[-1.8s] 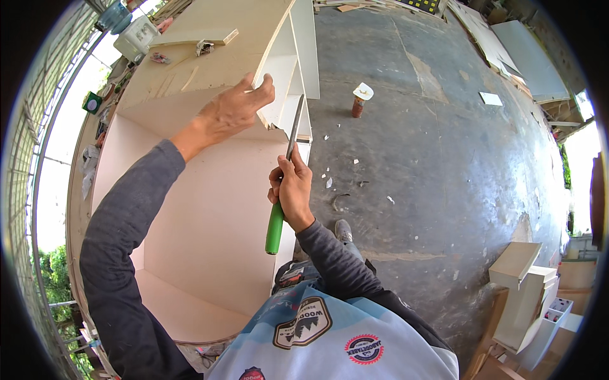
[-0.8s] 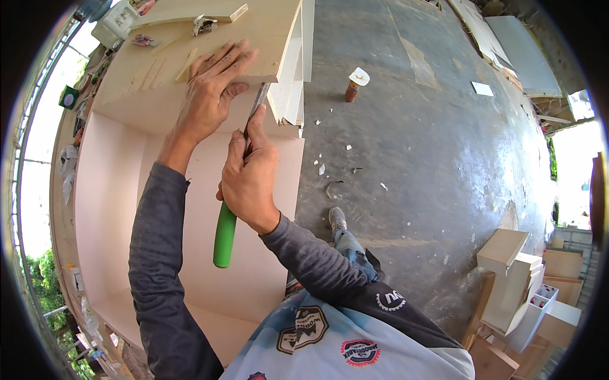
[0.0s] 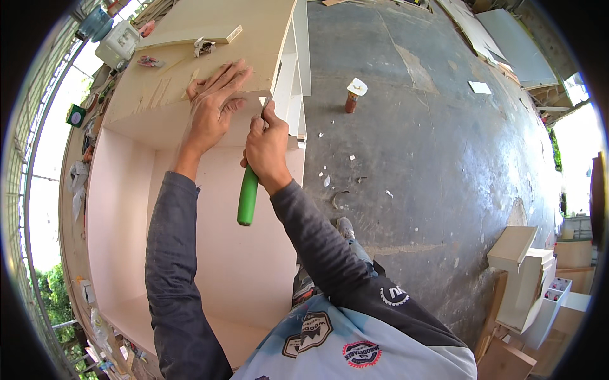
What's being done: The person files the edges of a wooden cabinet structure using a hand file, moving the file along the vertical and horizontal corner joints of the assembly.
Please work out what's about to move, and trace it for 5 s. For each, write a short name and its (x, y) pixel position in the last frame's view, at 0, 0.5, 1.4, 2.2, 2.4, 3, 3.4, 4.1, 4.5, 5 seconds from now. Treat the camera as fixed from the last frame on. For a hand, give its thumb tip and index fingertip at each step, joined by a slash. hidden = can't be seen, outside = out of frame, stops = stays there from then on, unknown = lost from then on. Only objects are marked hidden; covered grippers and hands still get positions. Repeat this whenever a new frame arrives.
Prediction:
metal hand file with green handle: (257, 152) (270, 152) (247, 155) (284, 151) (266, 152) (274, 142) (274, 138) (276, 132) (314, 129) (383, 147)
left hand: (244, 100)/(251, 70) (238, 101)/(244, 73) (239, 102)/(257, 91) (251, 101)/(257, 85) (253, 96)/(263, 79) (260, 95)/(276, 81) (268, 92)/(275, 73) (265, 93)/(271, 71) (280, 101)/(272, 77) (234, 125)/(232, 125)
right hand: (255, 123)/(255, 114) (274, 128)/(268, 133) (269, 117)/(258, 116) (283, 139)/(287, 116) (263, 140)/(269, 117) (270, 117)/(279, 97) (270, 117)/(279, 96) (271, 114)/(281, 93) (314, 119)/(318, 98) (380, 135)/(380, 123)

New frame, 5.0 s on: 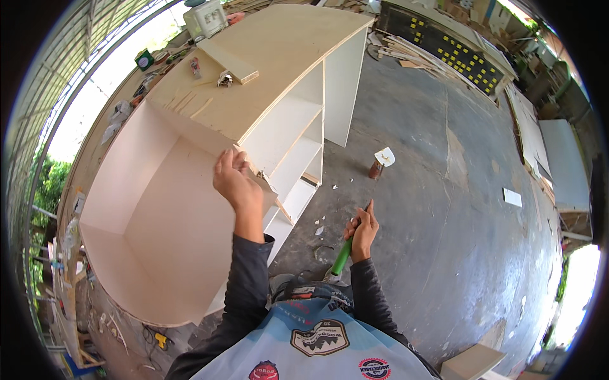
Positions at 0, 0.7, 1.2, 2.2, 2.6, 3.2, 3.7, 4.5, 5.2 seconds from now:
metal hand file with green handle: (360, 223) (360, 217) (366, 218) (356, 224) (364, 234) (369, 238) (355, 237) (348, 246) (331, 262)
left hand: (226, 150)/(228, 150) (216, 145)/(224, 145) (217, 149)/(221, 152) (224, 147)/(228, 147) (230, 146)/(234, 135) (238, 158)/(245, 148) (227, 146)/(231, 147) (240, 143)/(245, 138) (250, 162)/(264, 146)
right hand: (360, 211)/(370, 200) (359, 205)/(363, 196) (364, 213)/(369, 203) (355, 214)/(352, 209) (366, 220)/(360, 224) (371, 224)/(365, 229) (353, 227)/(350, 228) (351, 233)/(347, 236) (333, 251)/(333, 248)

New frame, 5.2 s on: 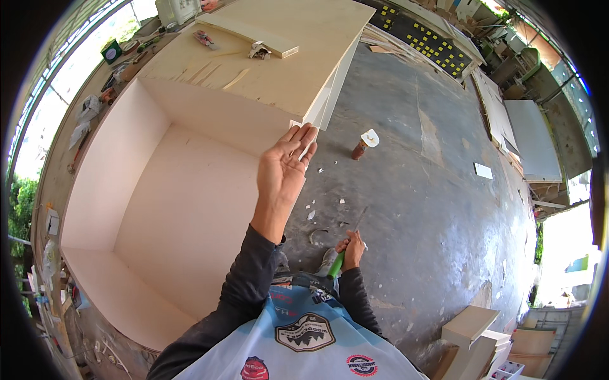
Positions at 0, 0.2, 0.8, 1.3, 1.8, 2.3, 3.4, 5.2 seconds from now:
metal hand file with green handle: (349, 242) (346, 241) (340, 220) (264, 193) (265, 179) (259, 180) (262, 208) (277, 177)
left hand: (296, 143)/(300, 128) (284, 136)/(302, 116) (271, 134)/(287, 126) (282, 112)/(292, 104) (282, 118)/(292, 116) (280, 112)/(289, 110) (290, 173)/(280, 174) (288, 161)/(285, 159)
right hand: (351, 231)/(349, 228) (348, 232)/(345, 229) (346, 211)/(341, 213) (287, 164)/(269, 172) (296, 142)/(284, 139) (286, 143)/(288, 127) (256, 206)/(271, 189) (262, 200)/(283, 178)

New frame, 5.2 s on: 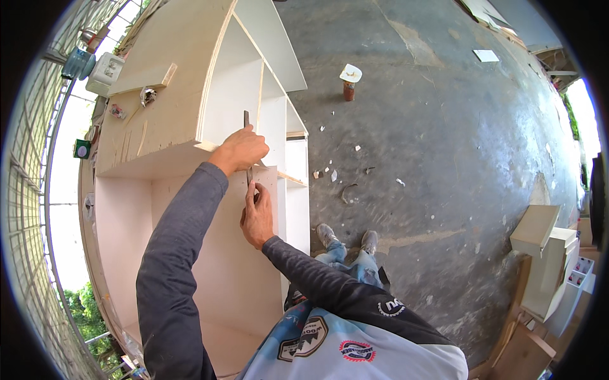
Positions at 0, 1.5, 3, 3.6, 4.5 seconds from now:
metal hand file with green handle: (250, 179) (247, 193) (247, 185) (247, 179) (319, 187)
left hand: (251, 159)/(248, 158) (241, 166)/(240, 157) (247, 155)/(245, 154) (243, 151)/(245, 143) (249, 168)/(244, 171)
right hand: (251, 206)/(254, 178) (247, 223)/(248, 193) (242, 205)/(248, 181) (241, 199)/(248, 175) (318, 186)/(327, 166)

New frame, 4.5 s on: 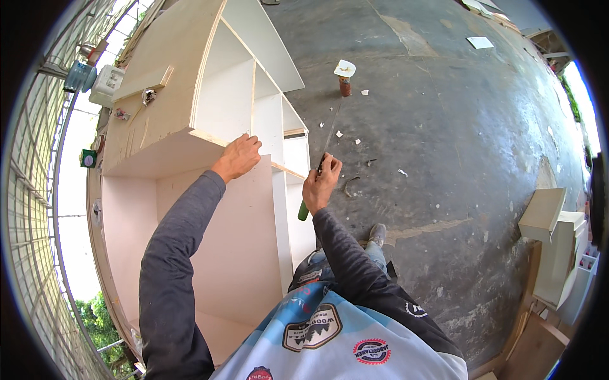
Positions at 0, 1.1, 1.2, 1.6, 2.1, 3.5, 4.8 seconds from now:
metal hand file with green handle: (318, 173) (248, 176) (231, 181) (234, 164) (239, 174) (237, 171) (239, 176)
left hand: (251, 158)/(246, 160) (237, 129)/(251, 120) (220, 142)/(227, 138) (225, 135)/(225, 133) (235, 146)/(236, 142) (235, 140)/(235, 134) (242, 141)/(242, 136)
right hand: (318, 172)/(324, 152) (246, 202)/(250, 172) (232, 208)/(232, 179) (230, 189)/(235, 161) (234, 201)/(240, 173) stops

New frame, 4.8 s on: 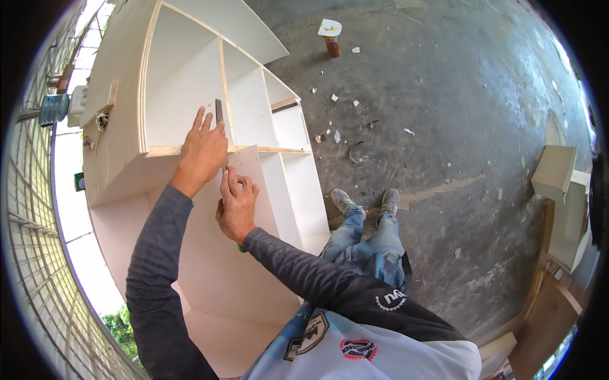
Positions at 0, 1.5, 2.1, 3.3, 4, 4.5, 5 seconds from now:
metal hand file with green handle: (226, 175) (234, 164) (355, 120) (360, 95) (281, 135) (271, 274) (264, 279)
left hand: (220, 136)/(219, 129) (222, 135)/(226, 122) (246, 171)/(238, 150) (166, 157)/(166, 164) (255, 261)/(256, 263) (301, 308)/(301, 307) (289, 298)/(288, 291)
right hand: (228, 203)/(226, 172) (233, 187)/(231, 159) (352, 125)/(348, 107) (368, 91)/(348, 94) (296, 119)/(278, 135) (267, 257)/(264, 280) (258, 271)/(260, 281)

